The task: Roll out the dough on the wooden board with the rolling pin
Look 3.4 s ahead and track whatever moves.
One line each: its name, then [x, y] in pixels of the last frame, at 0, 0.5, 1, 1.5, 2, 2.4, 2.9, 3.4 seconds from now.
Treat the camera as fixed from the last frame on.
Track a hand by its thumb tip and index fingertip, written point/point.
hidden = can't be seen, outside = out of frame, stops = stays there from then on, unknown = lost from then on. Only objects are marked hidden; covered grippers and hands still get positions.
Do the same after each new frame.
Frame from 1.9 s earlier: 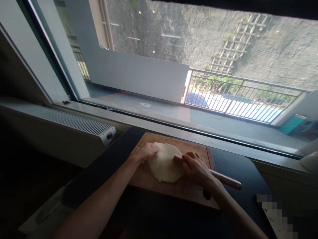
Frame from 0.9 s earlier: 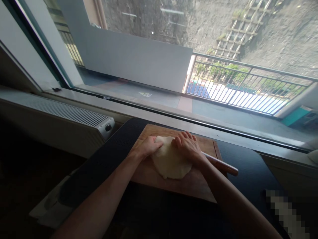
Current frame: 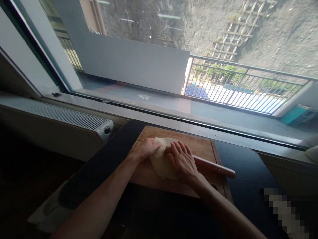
pale flat round of dough: [166, 159] [170, 159] [166, 157] [162, 154] [180, 156] [171, 162] stops
wooden rolling pin: [201, 162] [207, 173] [216, 175] [206, 156] [223, 150] [195, 146] stops
left hand: [163, 145]/[164, 145] [171, 142]/[167, 143] unknown
right hand: [171, 151]/[172, 141] [182, 166]/[180, 157] [205, 161]/[203, 167] [192, 140]/[191, 147] [214, 132]/[207, 141] [179, 132]/[178, 132] [174, 133]/[174, 130] [173, 136]/[175, 134]

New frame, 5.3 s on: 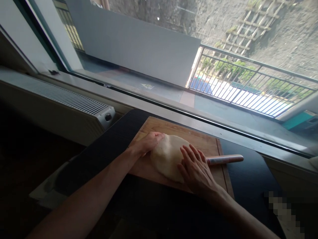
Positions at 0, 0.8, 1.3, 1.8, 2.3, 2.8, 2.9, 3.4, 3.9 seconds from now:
pale flat round of dough: [170, 158] [174, 159] [180, 148] [173, 156] [172, 158] stops
wooden rolling pin: [212, 161] [212, 156] [249, 177] [213, 156] [213, 159] [213, 162] stops
left hand: [166, 135]/[166, 141] [169, 135]/[166, 140] [179, 134]/[176, 135] [164, 145]/[165, 147] stops
right hand: [178, 157]/[179, 144] [179, 135]/[179, 129] [222, 147]/[217, 147] [186, 132]/[186, 128] [183, 134]/[182, 130] [182, 137]/[180, 133] [180, 142]/[179, 137] [181, 140]/[180, 135] [179, 144]/[178, 138]

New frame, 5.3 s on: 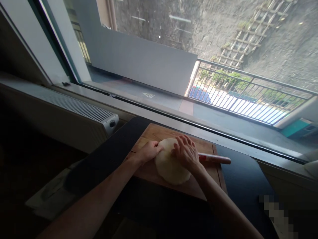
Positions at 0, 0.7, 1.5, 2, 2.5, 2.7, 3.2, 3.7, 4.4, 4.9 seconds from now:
pale flat round of dough: [173, 162] [174, 162] [170, 160] [174, 162] [181, 155] [172, 158] [167, 162] [166, 163] [162, 163] [165, 164]
wooden rolling pin: [201, 157] [206, 157] [204, 162] [206, 160] [225, 175] [226, 170] [198, 152] [196, 152] [197, 165] [197, 161]
left hand: [166, 146]/[165, 149] [165, 146]/[165, 150] [165, 146]/[165, 150] [165, 144]/[165, 149] [184, 134]/[182, 135] [167, 143]/[164, 145] [157, 144]/[156, 147] stops
right hand: [179, 142]/[178, 137] [178, 139]/[181, 134] [172, 152]/[174, 141] [174, 141]/[177, 135] [209, 155]/[206, 160] [211, 150]/[207, 154] [177, 134]/[177, 130] [172, 135]/[173, 132] [166, 158]/[169, 146] [168, 147]/[171, 138]

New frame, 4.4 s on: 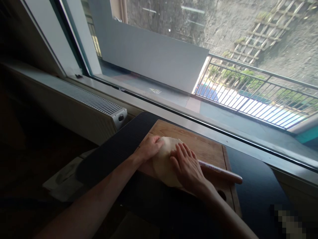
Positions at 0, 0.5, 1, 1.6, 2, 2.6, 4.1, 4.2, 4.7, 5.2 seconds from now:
pale flat round of dough: [169, 162] [172, 163] [174, 164] [196, 142] [177, 158] stops
wooden rolling pin: [207, 168] [207, 163] [206, 157] [248, 184] [222, 173] [215, 159] [211, 156] [210, 154] stops
left hand: [164, 142]/[164, 145] [165, 142]/[165, 145] [166, 141]/[166, 144] [202, 136]/[198, 137] [168, 146]/[167, 148] [169, 144]/[169, 147] stops
right hand: [174, 158]/[177, 145] [176, 146]/[179, 136] [177, 138]/[180, 132] [227, 157]/[226, 150] [199, 144]/[198, 138] [190, 135]/[189, 134] [189, 130]/[189, 132] [190, 127]/[190, 128] [186, 130]/[187, 130] [188, 127]/[186, 129]

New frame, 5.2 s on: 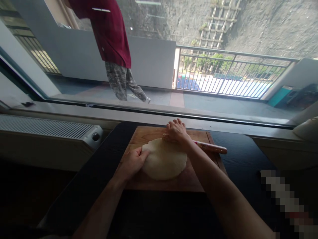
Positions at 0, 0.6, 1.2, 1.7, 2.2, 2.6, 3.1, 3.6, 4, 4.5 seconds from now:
pale flat round of dough: [164, 159] [165, 159] [163, 160] [175, 144] [163, 165] [163, 164] [163, 164] [163, 164] [166, 163] [166, 161]
wooden rolling pin: [195, 144] [195, 144] [203, 154] [229, 158] [202, 160] [199, 158] [200, 157] [200, 157] [199, 149] [213, 156]
left hand: [151, 151]/[153, 151] [152, 150]/[153, 151] [157, 140]/[155, 146] [169, 134]/[164, 132] [158, 147]/[153, 153] [155, 149]/[152, 149] [154, 148]/[151, 148] [154, 148]/[152, 148] [155, 148]/[153, 149] [172, 145]/[168, 146]
right hand: [168, 126]/[168, 127] [166, 129]/[167, 128] [176, 135]/[175, 136] [201, 141]/[198, 139] [171, 146]/[168, 141] [167, 143]/[166, 137] [168, 141]/[168, 135] [169, 141]/[169, 135] [173, 129]/[173, 126] [193, 141]/[191, 138]

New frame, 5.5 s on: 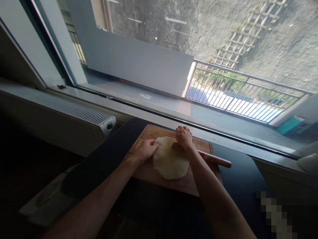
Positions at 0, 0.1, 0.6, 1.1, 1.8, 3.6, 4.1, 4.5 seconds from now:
pale flat round of dough: [171, 159] [170, 159] [170, 159] [171, 159] [168, 160] [172, 158] [179, 154] [166, 160]
wooden rolling pin: [202, 155] [202, 158] [202, 156] [205, 161] [204, 173] [207, 179] [226, 180] [206, 175]
left hand: [161, 146]/[163, 146] [161, 146]/[163, 146] [161, 145]/[164, 145] [162, 146]/[164, 145] [162, 146]/[163, 146] [174, 139]/[169, 140] [169, 141]/[168, 142] [161, 144]/[160, 148]
right hand: [177, 130]/[176, 130] [177, 133]/[176, 132] [177, 131]/[176, 132] [176, 136]/[177, 134] [171, 141]/[172, 136] [195, 144]/[195, 145] [207, 149]/[207, 155] [173, 143]/[175, 144]

